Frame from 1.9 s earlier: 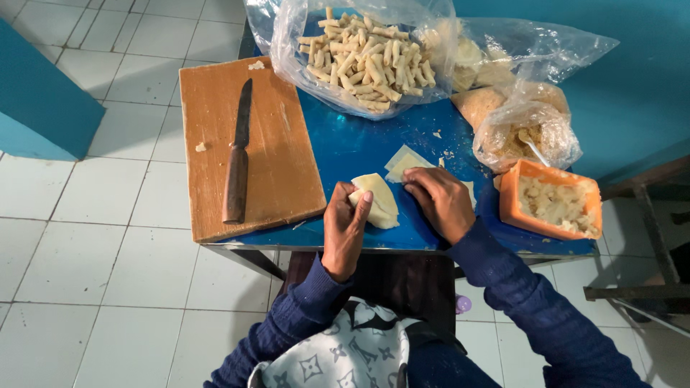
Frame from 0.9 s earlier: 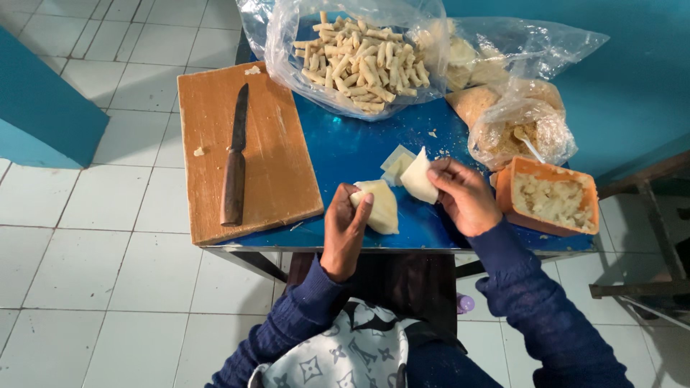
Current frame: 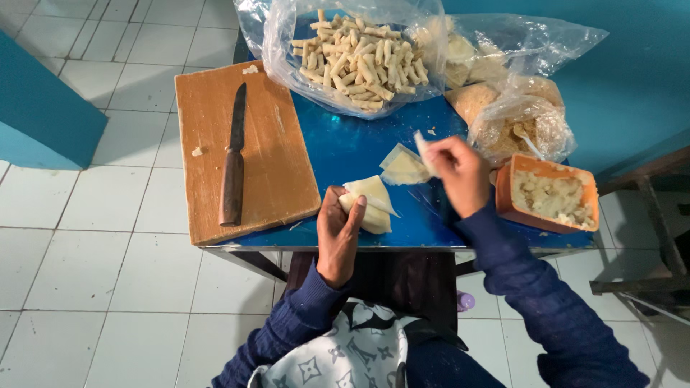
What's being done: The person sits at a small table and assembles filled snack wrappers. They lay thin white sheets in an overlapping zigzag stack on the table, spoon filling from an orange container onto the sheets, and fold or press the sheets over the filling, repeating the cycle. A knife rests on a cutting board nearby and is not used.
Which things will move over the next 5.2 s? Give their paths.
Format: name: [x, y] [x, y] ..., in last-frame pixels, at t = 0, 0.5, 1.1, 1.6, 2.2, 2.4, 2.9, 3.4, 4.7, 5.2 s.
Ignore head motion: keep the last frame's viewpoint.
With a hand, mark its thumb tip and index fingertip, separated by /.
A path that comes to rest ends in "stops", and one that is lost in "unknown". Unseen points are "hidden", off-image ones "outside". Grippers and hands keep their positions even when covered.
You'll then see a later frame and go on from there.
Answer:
stack of thin white wrappers: [369, 204] [369, 203] [371, 205] [366, 201] [368, 211] [365, 208] [374, 202] [382, 209] [372, 209] [366, 211]
thin white wrapper sheet: [425, 153] [406, 175] [400, 178] hidden hidden hidden hidden hidden hidden hidden
thin white wrapper sheet: hidden hidden [422, 163] [403, 183] [400, 189] hidden hidden hidden hidden hidden
thin white wrapper sheet: hidden hidden hidden hidden [414, 174] [402, 188] [404, 187] [404, 187] hidden hidden
thin white wrapper sheet: hidden hidden hidden hidden hidden hidden hidden [391, 205] [406, 200] [401, 205]
left hand: [362, 198]/[354, 198] [365, 198]/[356, 199] [361, 199]/[357, 198] [357, 208]/[352, 195] [357, 208]/[359, 210] [352, 206]/[352, 208] [368, 210]/[364, 200] [382, 212]/[377, 201] [363, 214]/[361, 207] [355, 212]/[353, 205]
right hand: [431, 153]/[432, 150] [404, 192]/[405, 182] [424, 162]/[425, 159] [405, 201]/[403, 189] [422, 171]/[419, 168] [414, 192]/[412, 187] [401, 215]/[405, 196] [397, 209]/[395, 204] [406, 223]/[406, 204] [426, 190]/[427, 187]

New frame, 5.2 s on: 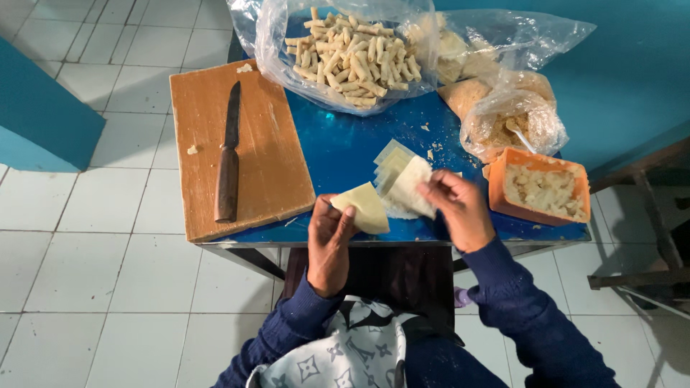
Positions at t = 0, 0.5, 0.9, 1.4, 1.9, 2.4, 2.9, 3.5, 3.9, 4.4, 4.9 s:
stack of thin white wrappers: [362, 208] [353, 198] [377, 196] [375, 213] [384, 214] [338, 197] [296, 186] [288, 185] stops
thin white wrapper sheet: [414, 186] [399, 203] hidden hidden hidden hidden hidden hidden hidden hidden hidden
thin white wrapper sheet: hidden hidden hidden [392, 199] [391, 202] [418, 188] [399, 213] [406, 219] stops
left hand: [351, 209]/[349, 201] [343, 211]/[337, 193] [366, 209]/[365, 199] [375, 205]/[372, 198] [384, 210]/[382, 207] [330, 193]/[313, 177] [285, 174]/[279, 155] [401, 250]/[401, 219] stops
right hand: [422, 186]/[423, 184] [402, 220]/[399, 208] [379, 214]/[384, 199] [401, 200]/[394, 200] [401, 206]/[395, 205] [433, 184]/[430, 185] [409, 226]/[406, 221] [550, 234]/[556, 210] [545, 221]/[557, 219] [544, 226]/[559, 221] [538, 226]/[549, 216]

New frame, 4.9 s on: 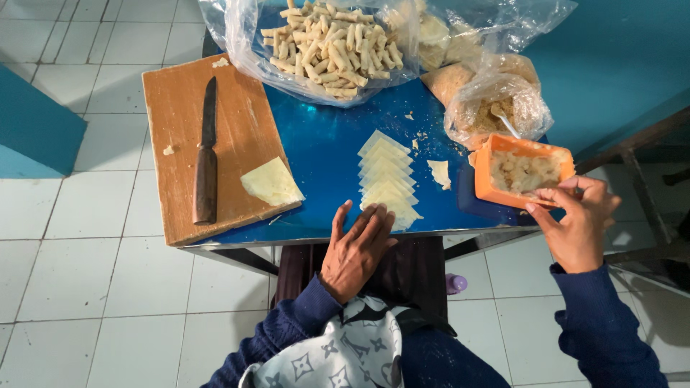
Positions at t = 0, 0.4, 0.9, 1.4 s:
right hand: [528, 210]/[539, 201] [506, 214]/[483, 195] [433, 196]/[398, 177] [429, 195]/[390, 175]

